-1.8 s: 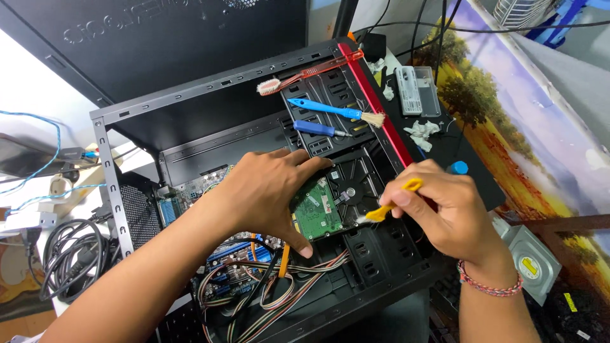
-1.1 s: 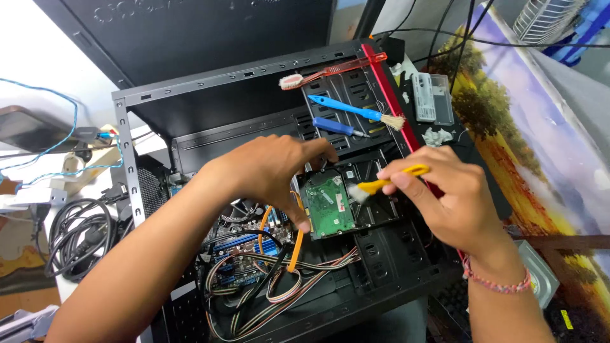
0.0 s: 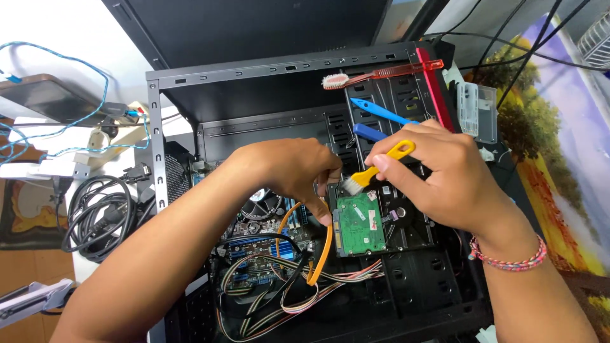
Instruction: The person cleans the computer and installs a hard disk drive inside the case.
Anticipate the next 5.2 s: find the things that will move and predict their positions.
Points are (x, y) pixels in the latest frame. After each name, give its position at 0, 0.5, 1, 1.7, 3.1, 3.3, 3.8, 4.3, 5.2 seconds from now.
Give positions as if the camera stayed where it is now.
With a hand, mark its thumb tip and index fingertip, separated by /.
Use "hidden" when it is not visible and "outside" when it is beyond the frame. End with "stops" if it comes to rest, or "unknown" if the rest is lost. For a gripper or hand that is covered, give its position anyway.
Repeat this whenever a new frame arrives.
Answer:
small yellow brush: (377, 169) (389, 166) (377, 172) (360, 174) (370, 173) (384, 166) (365, 175) (377, 167) (369, 178)
left hand: (323, 228)/(321, 187) (323, 227)/(319, 187) (322, 226)/(321, 186) (317, 227)/(319, 187) (312, 224)/(320, 186) (318, 225)/(319, 189) stops
right hand: (376, 161)/(375, 161) (379, 165)/(384, 167) (374, 169)/(378, 171) (358, 176)/(360, 177) (365, 174)/(369, 175) (373, 165)/(377, 165) (362, 179)/(362, 177) (365, 170)/(372, 168) (359, 185)/(360, 185)

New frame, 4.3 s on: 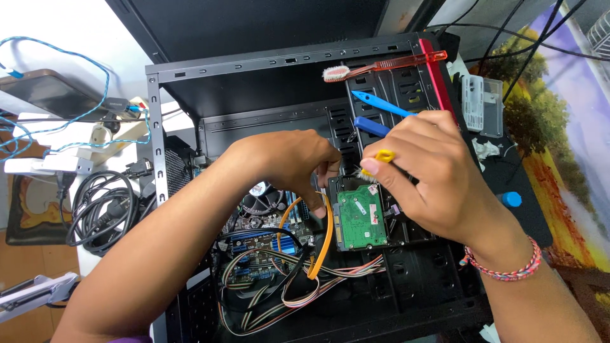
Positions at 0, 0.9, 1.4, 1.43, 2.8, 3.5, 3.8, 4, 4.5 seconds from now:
small yellow brush: (378, 161) (370, 172) (366, 173) (361, 173) (376, 166) (353, 201) (350, 224) (353, 210) (352, 208)
left hand: (315, 222)/(321, 184) (317, 222)/(322, 184) (314, 222)/(322, 181) (314, 221)/(322, 182) (311, 215)/(319, 184) (323, 206)/(315, 188) (319, 218)/(315, 189) (323, 220)/(320, 200) (315, 203)/(315, 195)
right hand: (366, 164)/(373, 163) (360, 179)/(360, 179) (357, 175)/(357, 174) (355, 176)/(354, 175) (370, 163)/(369, 164) (338, 208)/(346, 203) (335, 232)/(342, 226) (339, 217)/(345, 213) (338, 213)/(345, 209)

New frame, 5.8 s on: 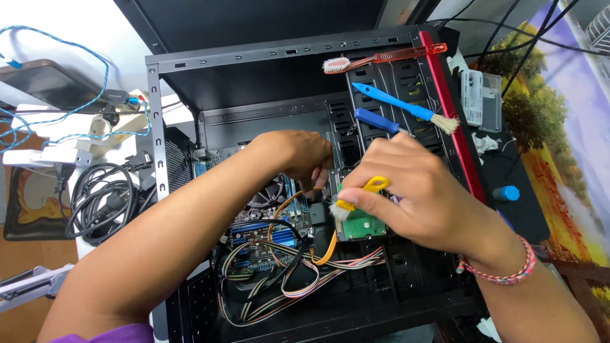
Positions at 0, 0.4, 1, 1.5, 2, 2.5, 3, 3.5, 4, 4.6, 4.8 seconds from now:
small yellow brush: (359, 195) (360, 204) (432, 130) (474, 169) (470, 194) (477, 201) (487, 216) (485, 230) (514, 230) (506, 245) (486, 239)
hard disk drive with green circuit board: (376, 212) (378, 211) (375, 199) (388, 203) (397, 198) (400, 200) (404, 199) (404, 199) (402, 198) (411, 200) (412, 200)
left hand: (305, 198)/(315, 187) (306, 191)/(325, 168) (300, 189)/(328, 157) (355, 225)/(344, 144) (386, 258)/(422, 155) (388, 243)/(419, 160) (395, 244)/(421, 161) (390, 249)/(422, 159) (393, 241)/(415, 159) (411, 240)/(416, 146) (415, 240)/(414, 141)
right hand: (345, 199)/(351, 199) (344, 214)/(349, 216) (414, 132)/(410, 156) (481, 140)/(460, 149) (468, 200)/(461, 195) (480, 201)/(468, 199) (489, 214)/(476, 216) (490, 224)/(475, 230) (530, 221)/(496, 228) (454, 247)/(478, 215) (452, 232)/(469, 210)

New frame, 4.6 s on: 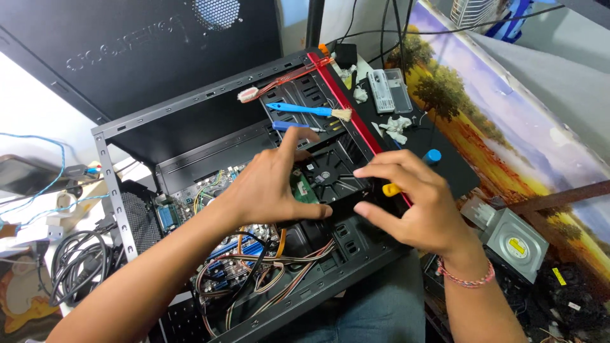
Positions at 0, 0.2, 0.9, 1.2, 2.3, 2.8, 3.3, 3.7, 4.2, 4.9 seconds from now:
small yellow brush: (391, 190) (377, 191) (216, 162) (229, 155) (232, 172) (205, 172) (208, 167) (207, 166) (204, 178) (205, 164)
hard disk drive with green circuit board: (319, 180) (314, 179) (200, 198) (205, 186) (221, 211) (219, 196) (218, 187) (199, 189) (196, 198) (200, 202)
left hand: (327, 212)/(312, 137) (323, 209)/(303, 133) (202, 184)/(218, 161) (195, 209)/(209, 163) (222, 192)/(221, 188) (211, 180)/(218, 179) (209, 177)/(225, 172) (226, 252)/(136, 137) (236, 253)/(147, 142) (222, 255)/(173, 143)
right hand: (359, 206)/(361, 173) (356, 195)/(353, 171) (224, 160)/(201, 151) (232, 135)/(206, 142) (235, 151)/(197, 156) (235, 250)/(170, 130) (231, 240)/(168, 123) (234, 243)/(170, 121) (231, 252)/(165, 137) (231, 248)/(162, 137)

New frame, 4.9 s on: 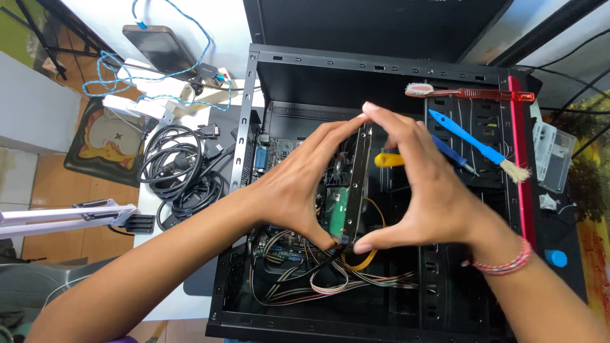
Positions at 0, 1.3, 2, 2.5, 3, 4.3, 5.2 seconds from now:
small yellow brush: (389, 160) (372, 172) (373, 173) (367, 170) (361, 173) (423, 136) (418, 150)
left hand: (335, 245)/(363, 115) (342, 170)/(337, 152) (349, 190)/(338, 119) (339, 161)/(348, 170) (337, 159)/(340, 163) (360, 160)/(328, 158) (360, 160)/(324, 152)
right hand: (355, 250)/(369, 109) (351, 240)/(360, 118) (347, 248)/(369, 114) (345, 249)/(356, 118) (339, 247)/(350, 121) (400, 138)/(385, 125) (415, 143)/(402, 146)

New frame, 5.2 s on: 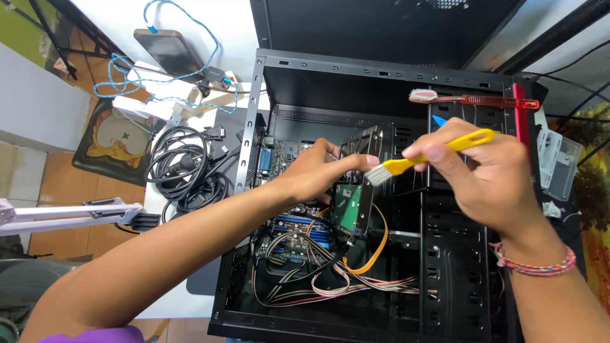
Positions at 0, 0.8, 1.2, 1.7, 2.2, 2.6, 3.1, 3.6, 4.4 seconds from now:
small yellow brush: (429, 155) (401, 217) (417, 176) (410, 195) (440, 155) (451, 137) (451, 132) (455, 129) (445, 134)
left hand: (369, 165)/(332, 156) (371, 160)/(333, 154) (371, 162)/(331, 155) (374, 165)/(331, 153) (373, 174)/(335, 156) (375, 177)/(335, 158) (375, 176)/(338, 163) (378, 175)/(340, 161) (368, 150)/(339, 160)
right hand: (426, 149)/(413, 151) (397, 222)/(389, 226) (413, 178)/(402, 176) (409, 196)/(396, 200) (440, 148)/(422, 152) (458, 125)/(436, 133) (455, 121)/(435, 128) (460, 119)/(443, 125) (449, 124)/(431, 130)

